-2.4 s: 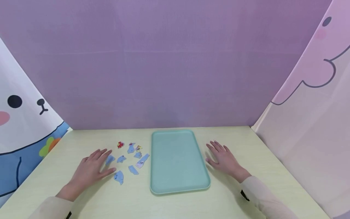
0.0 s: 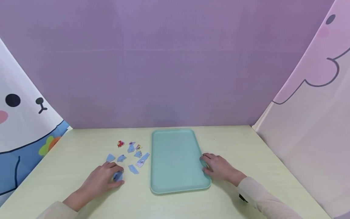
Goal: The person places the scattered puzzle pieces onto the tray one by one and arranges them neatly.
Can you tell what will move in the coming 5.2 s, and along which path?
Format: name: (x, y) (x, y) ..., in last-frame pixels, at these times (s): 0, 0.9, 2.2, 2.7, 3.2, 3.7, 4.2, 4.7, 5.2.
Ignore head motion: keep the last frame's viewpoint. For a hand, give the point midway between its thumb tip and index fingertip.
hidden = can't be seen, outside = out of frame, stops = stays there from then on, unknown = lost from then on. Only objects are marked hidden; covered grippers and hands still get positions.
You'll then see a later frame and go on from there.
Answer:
blue puzzle piece with dark mark: (118, 176) (118, 178) (122, 173) (132, 165) (143, 155) (153, 147) (157, 143) (159, 139) (159, 139)
left hand: (122, 178) (120, 179) (123, 175) (133, 166) (145, 157) (153, 148) (158, 143) (160, 140) (160, 139)

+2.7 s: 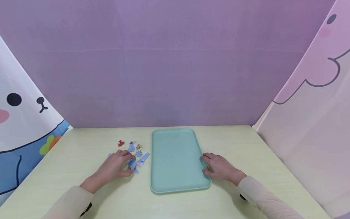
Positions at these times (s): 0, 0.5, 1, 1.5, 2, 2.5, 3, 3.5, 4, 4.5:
blue puzzle piece with dark mark: (132, 164) (143, 155) (153, 147) (157, 142) (159, 139) stops
left hand: (133, 166) (145, 156) (153, 148) (158, 143) (161, 139) (160, 139) (162, 139) (160, 140) stops

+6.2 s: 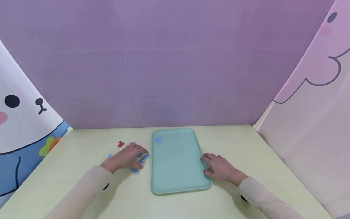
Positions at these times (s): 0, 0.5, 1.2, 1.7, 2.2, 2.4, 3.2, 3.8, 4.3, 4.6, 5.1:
long blue and pink puzzle piece: (144, 159) (144, 159) (143, 160) (143, 160) (143, 160) (143, 160) (143, 158) (149, 150) (157, 146) (161, 144) (168, 143)
left hand: (144, 160) (142, 161) (143, 161) (143, 161) (143, 161) (143, 161) (143, 159) (149, 151) (157, 146) (162, 145) (168, 143)

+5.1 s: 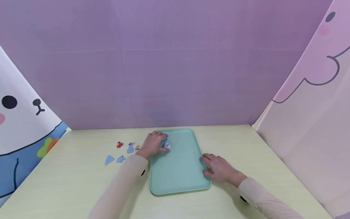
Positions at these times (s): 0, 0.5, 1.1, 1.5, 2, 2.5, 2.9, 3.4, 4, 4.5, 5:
left hand: (167, 143) (169, 141) (169, 140) (169, 140) (170, 138) (167, 138) (163, 141) (158, 145) (150, 149) (142, 152) (139, 152)

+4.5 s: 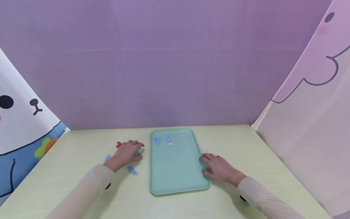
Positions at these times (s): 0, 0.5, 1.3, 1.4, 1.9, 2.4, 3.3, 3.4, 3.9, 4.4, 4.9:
blue puzzle piece with yellow figure: (137, 153) (137, 153) (137, 152) (137, 152) (136, 152) (136, 152) (140, 150) (141, 149) (153, 148) (163, 147) (173, 145)
left hand: (141, 152) (138, 152) (137, 153) (137, 153) (136, 153) (136, 153) (141, 150) (142, 150) (154, 149) (165, 148) (174, 146)

